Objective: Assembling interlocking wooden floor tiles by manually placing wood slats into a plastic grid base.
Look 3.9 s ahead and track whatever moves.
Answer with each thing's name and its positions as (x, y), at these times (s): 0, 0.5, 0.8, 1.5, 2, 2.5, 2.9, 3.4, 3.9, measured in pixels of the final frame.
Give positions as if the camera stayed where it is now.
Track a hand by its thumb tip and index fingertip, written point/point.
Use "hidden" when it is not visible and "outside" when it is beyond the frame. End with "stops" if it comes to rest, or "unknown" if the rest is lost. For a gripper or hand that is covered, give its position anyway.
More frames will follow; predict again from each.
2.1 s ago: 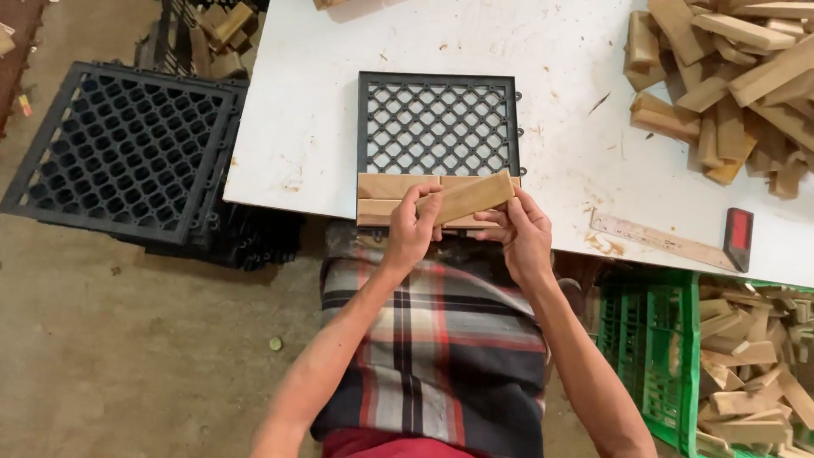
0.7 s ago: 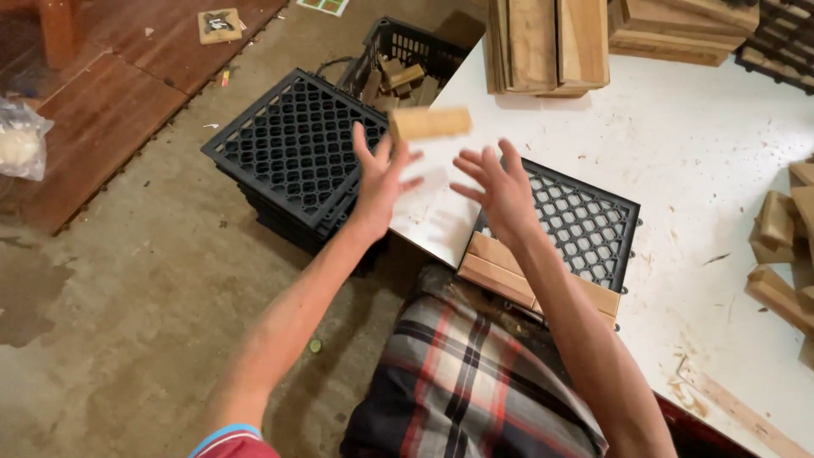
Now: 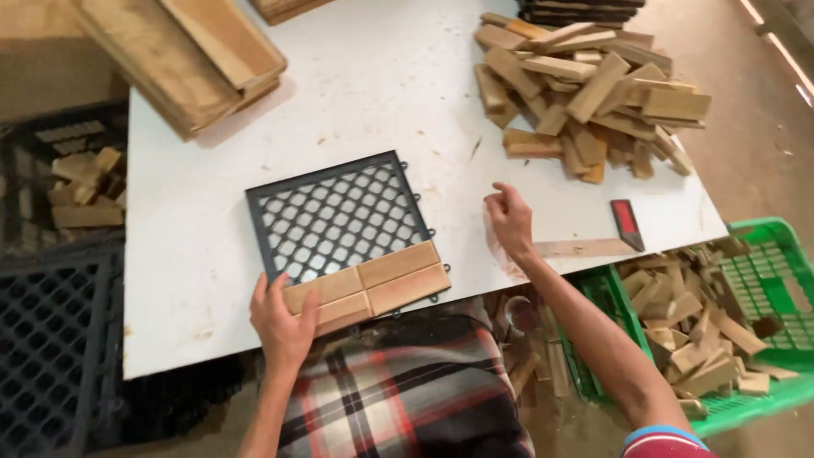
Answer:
pale striped wooden slat: hidden hidden hidden hidden hidden hidden hidden (511, 204) (437, 311)
orange wooden slat: hidden hidden hidden hidden hidden (615, 130) (589, 225) stops
orange wooden slat: (594, 162) (591, 156) (589, 152) (512, 188) (512, 188) (512, 188) hidden hidden hidden
left hand: (315, 296)/(286, 277) (291, 289)/(281, 275) (298, 290)/(283, 274) (294, 288)/(282, 277) (289, 302)/(264, 288) (302, 287)/(283, 268) (300, 296)/(281, 277) (334, 319)/(308, 296) (392, 305)/(405, 290)
right hand: (490, 201)/(493, 184) (561, 153)/(607, 134) (558, 172)/(587, 138) (677, 134)/(670, 145) (687, 109)/(696, 123) (575, 167)/(602, 153) (507, 196)/(540, 154) (544, 215)/(533, 226) (479, 271)/(461, 284)

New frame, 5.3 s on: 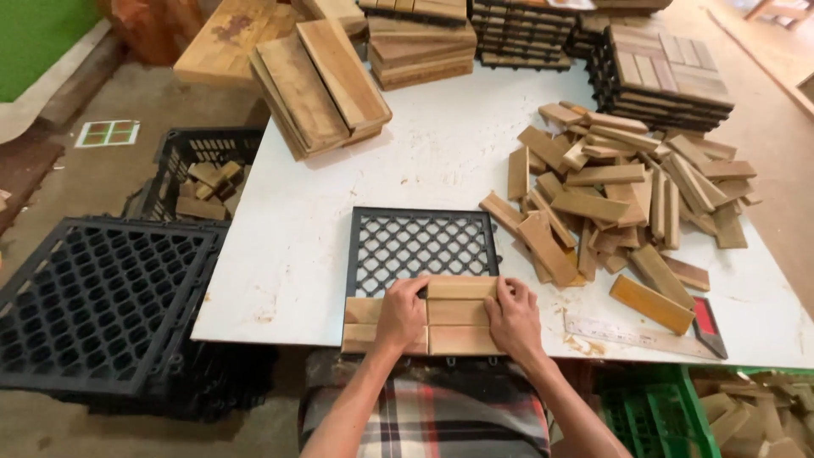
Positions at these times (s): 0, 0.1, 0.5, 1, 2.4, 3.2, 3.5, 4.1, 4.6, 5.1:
reddish-brown wooden slat: (548, 248) (548, 248) (548, 248) (548, 248) (548, 248) (464, 286) (440, 293) (394, 278) (377, 310) (380, 310)
left hand: (413, 296)/(433, 279) (412, 296)/(427, 283) (413, 297)/(430, 291) (412, 300)/(428, 296) (424, 305)/(421, 292) (418, 286)/(418, 272) (402, 281)/(406, 279) (349, 296)/(348, 274) (369, 308)/(373, 304) (380, 317)/(386, 310)
right hand: (487, 302)/(499, 276) (488, 302)/(500, 279) (489, 297)/(501, 278) (502, 302)/(500, 293) (442, 314)/(451, 280) (485, 280)/(471, 280) (457, 279)/(455, 281) (428, 276)/(429, 263) (381, 345)/(375, 295) (391, 312)/(402, 278)

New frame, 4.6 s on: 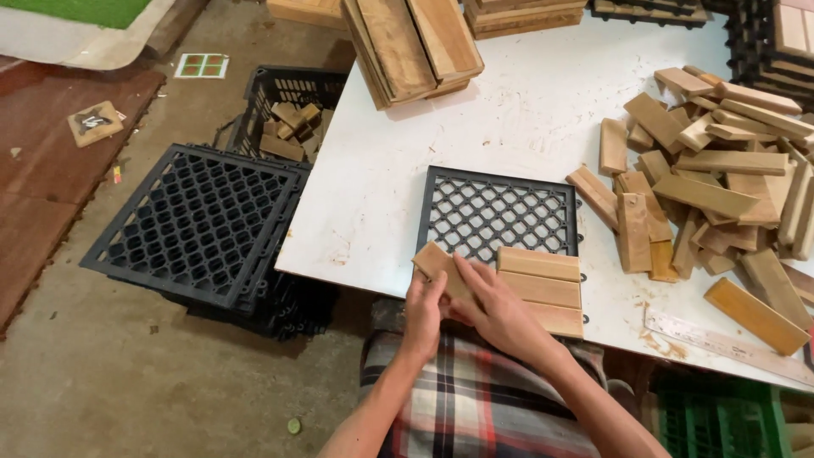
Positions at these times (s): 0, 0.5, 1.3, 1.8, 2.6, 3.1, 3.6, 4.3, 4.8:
reddish-brown wooden slat: (448, 272) (450, 273) (458, 245) (454, 246) stops
wooden slat with a knot: (633, 233) (633, 233) (633, 233) (633, 233) (633, 233) (633, 233) (616, 223) (505, 268) (479, 305)
left hand: (442, 269)/(444, 266) (452, 280)/(457, 273) (432, 244)/(418, 229) (421, 245)/(417, 232) (476, 271)/(471, 241) (430, 259)/(426, 232) (418, 265)/(435, 237) (461, 258)/(470, 254) (484, 270)/(490, 261)
right hand: (450, 307)/(449, 257) (463, 276)/(478, 245) (481, 268)/(496, 241) (469, 275)/(484, 238) (501, 288)/(513, 254) (560, 277)/(569, 249) (608, 250)/(623, 235) (519, 300)/(528, 257) (505, 275)/(496, 267)

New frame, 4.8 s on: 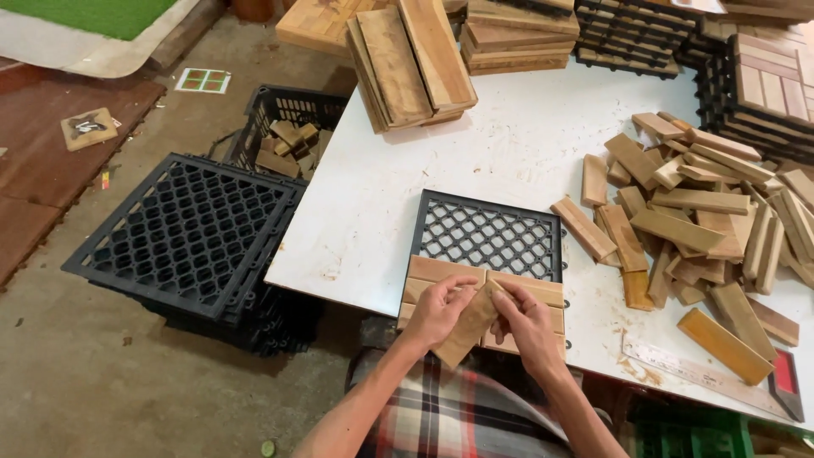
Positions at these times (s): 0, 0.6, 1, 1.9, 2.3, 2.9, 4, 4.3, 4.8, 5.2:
wooden slat with a knot: (468, 324) (471, 296) (452, 302) (449, 311) (440, 313) (426, 314) (278, 107) stops
pinkish wooden slat: (584, 229) (584, 229) (584, 229) (584, 229) (584, 229) (584, 229) (584, 229) (576, 223) (576, 224) (516, 260)
left hand: (475, 289)/(480, 281) (447, 288)/(448, 283) (423, 268)/(415, 266) (419, 285)/(418, 294) (395, 296)/(402, 295) (362, 295)/(375, 294) (380, 301)/(376, 288) (384, 281)/(385, 284) (398, 279)/(396, 275) (483, 277)/(476, 255)
right hand: (494, 295)/(486, 287) (518, 294)/(503, 286) (481, 311)/(476, 309) (453, 348)/(449, 346) (434, 346)/(430, 344) (412, 353)/(397, 342) (472, 273)/(469, 257) (581, 258)/(601, 234) (581, 257)/(585, 245) (535, 277)/(538, 260)

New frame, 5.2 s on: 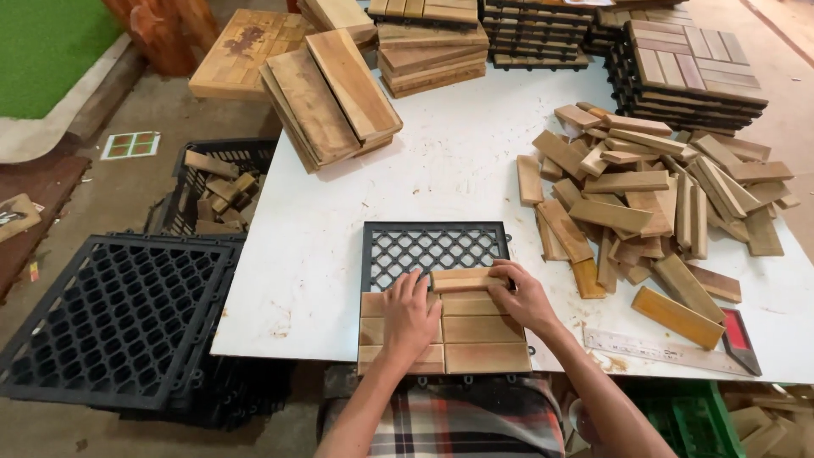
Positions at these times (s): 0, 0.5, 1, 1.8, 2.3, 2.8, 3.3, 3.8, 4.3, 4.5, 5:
honey-brown wooden slat: (565, 230) (565, 230) (565, 230) (542, 243) (454, 291) (406, 274) stops
light beige wooden slat: hidden hidden hidden hidden hidden hidden hidden hidden hidden (611, 256) (581, 274)
left hand: (439, 302)/(429, 280) (445, 300)/(443, 285) (440, 299)/(438, 291) (441, 297)/(438, 288) (419, 285)/(414, 274) (374, 279)/(373, 271) (365, 284)/(373, 269) (417, 301)/(408, 272) (380, 298)/(372, 273) stops
right hand: (491, 289)/(490, 272) (487, 285)/(483, 274) (478, 309)/(490, 276) (567, 264)/(557, 249) (490, 289)/(476, 281) (421, 290)/(431, 258) (416, 299)/(416, 273) (458, 304)/(463, 272) (521, 298)/(530, 273) (594, 275)/(614, 259) (586, 303)/(587, 276)

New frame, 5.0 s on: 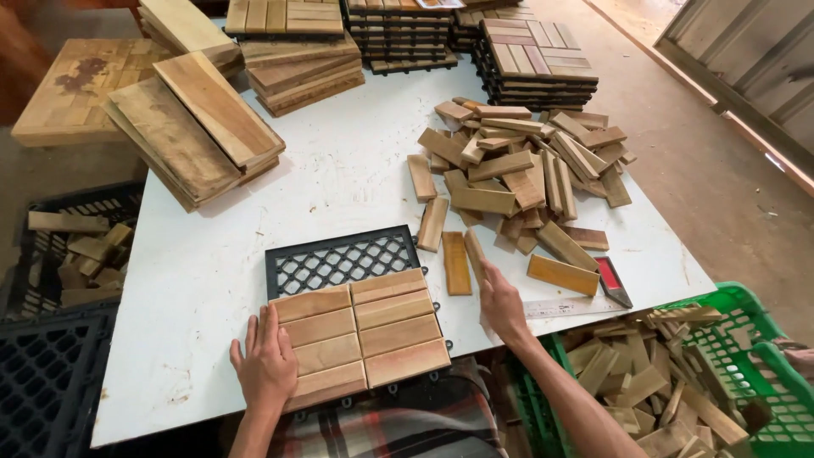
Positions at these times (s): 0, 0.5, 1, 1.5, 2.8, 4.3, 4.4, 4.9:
light beige wooden slat: (477, 258) (466, 280) (441, 290) (417, 270) (376, 260) stops
olive-brown wooden slat: (483, 201) (483, 201) (483, 201) (483, 201) (483, 201) (406, 246) (390, 250) (284, 271)
left hand: (282, 332)/(271, 306) (280, 334)/(270, 307) (279, 332)/(272, 309) (289, 326)/(293, 304) (356, 289)/(355, 273) (347, 281)/(356, 274) (345, 280)/(352, 272) (266, 293)/(257, 279)
right hand: (486, 284)/(483, 259) (492, 290)/(480, 280) (475, 292)/(461, 284) (452, 263)/(455, 254) (407, 280)/(412, 263) (438, 246)/(427, 256) (420, 249)/(409, 259) (326, 288)/(320, 272)

